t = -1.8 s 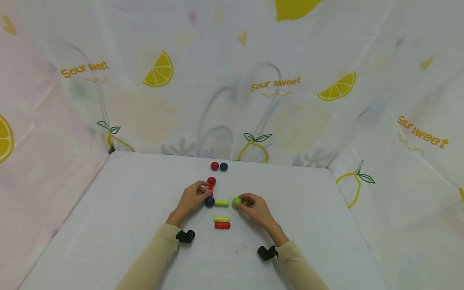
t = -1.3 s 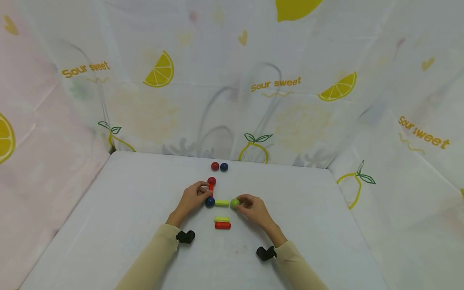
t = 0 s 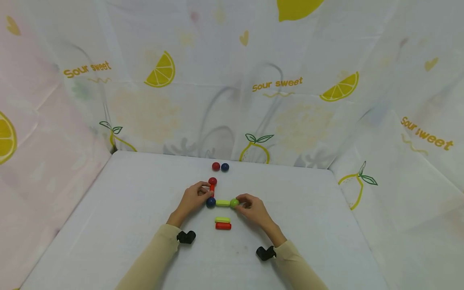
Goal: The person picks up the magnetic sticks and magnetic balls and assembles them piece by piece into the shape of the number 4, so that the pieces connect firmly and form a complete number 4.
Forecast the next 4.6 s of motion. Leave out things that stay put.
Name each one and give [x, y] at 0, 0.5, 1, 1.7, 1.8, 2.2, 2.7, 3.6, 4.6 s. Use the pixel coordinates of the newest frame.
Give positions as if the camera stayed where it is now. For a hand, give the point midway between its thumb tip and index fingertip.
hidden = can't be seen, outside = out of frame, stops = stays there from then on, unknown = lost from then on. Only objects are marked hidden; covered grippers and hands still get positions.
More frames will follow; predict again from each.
lime green magnetic stick: [223, 220] [223, 220] [223, 220] [223, 220] [223, 220] [221, 220] [221, 219] [224, 209] [232, 194]
right hand: [232, 204] [231, 204] [231, 204] [223, 208] [220, 211] [215, 220] [215, 220] [218, 211] [226, 193]

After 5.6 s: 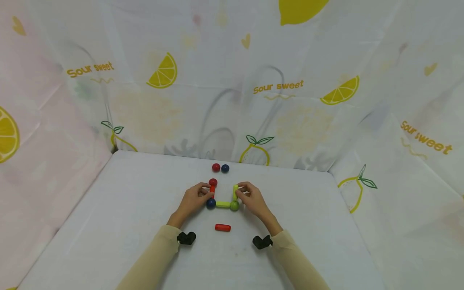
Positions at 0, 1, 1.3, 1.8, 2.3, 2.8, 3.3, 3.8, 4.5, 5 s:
left hand: [208, 191] [208, 191] [208, 191] [208, 191] [208, 191] [208, 191] [205, 182] [209, 169] stops
right hand: [232, 190] [233, 190] [233, 190] [232, 191] [232, 194] [232, 198] stops

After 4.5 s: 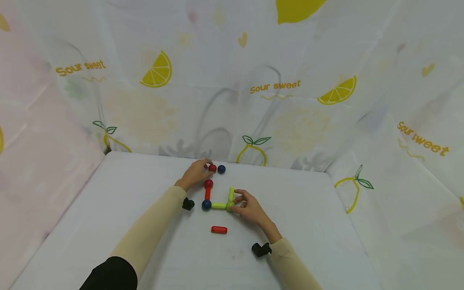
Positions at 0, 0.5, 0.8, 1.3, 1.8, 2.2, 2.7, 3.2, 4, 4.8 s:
red magnetic ball: [212, 168] [211, 169] [211, 168] [220, 167] [228, 172] [231, 177] [230, 179] stops
left hand: [208, 170] [207, 170] [207, 168] [215, 169] [222, 172] [226, 177] [225, 180] [226, 180] [226, 182] [222, 179]

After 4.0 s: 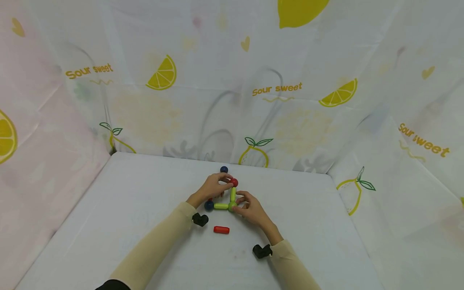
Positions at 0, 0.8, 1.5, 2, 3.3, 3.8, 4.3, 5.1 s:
left hand: [229, 183] [224, 180] [207, 192] [205, 196] [204, 202] [203, 202] [202, 203] [216, 224]

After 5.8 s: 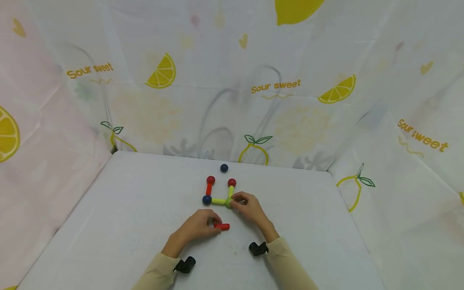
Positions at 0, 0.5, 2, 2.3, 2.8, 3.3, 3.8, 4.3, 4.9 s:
red magnetic stick: [222, 226] [222, 222] [227, 211] stops
left hand: [217, 228] [216, 224] [222, 215] [225, 217] [225, 217] [221, 215] [217, 203] [214, 192] [212, 176]

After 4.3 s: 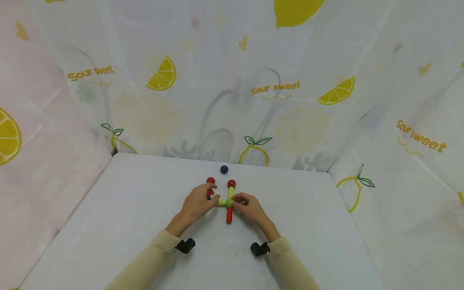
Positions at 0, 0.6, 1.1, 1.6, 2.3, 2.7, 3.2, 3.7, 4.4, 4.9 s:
dark blue magnetic ball: [224, 169] [224, 169] [224, 169] [224, 169] [224, 169] [223, 171] [222, 167] [218, 172] [220, 192] [221, 215]
left hand: [214, 193] [212, 178] [220, 167] [220, 164] [224, 170] [222, 172] [220, 169] [216, 174] [218, 194] [218, 216]

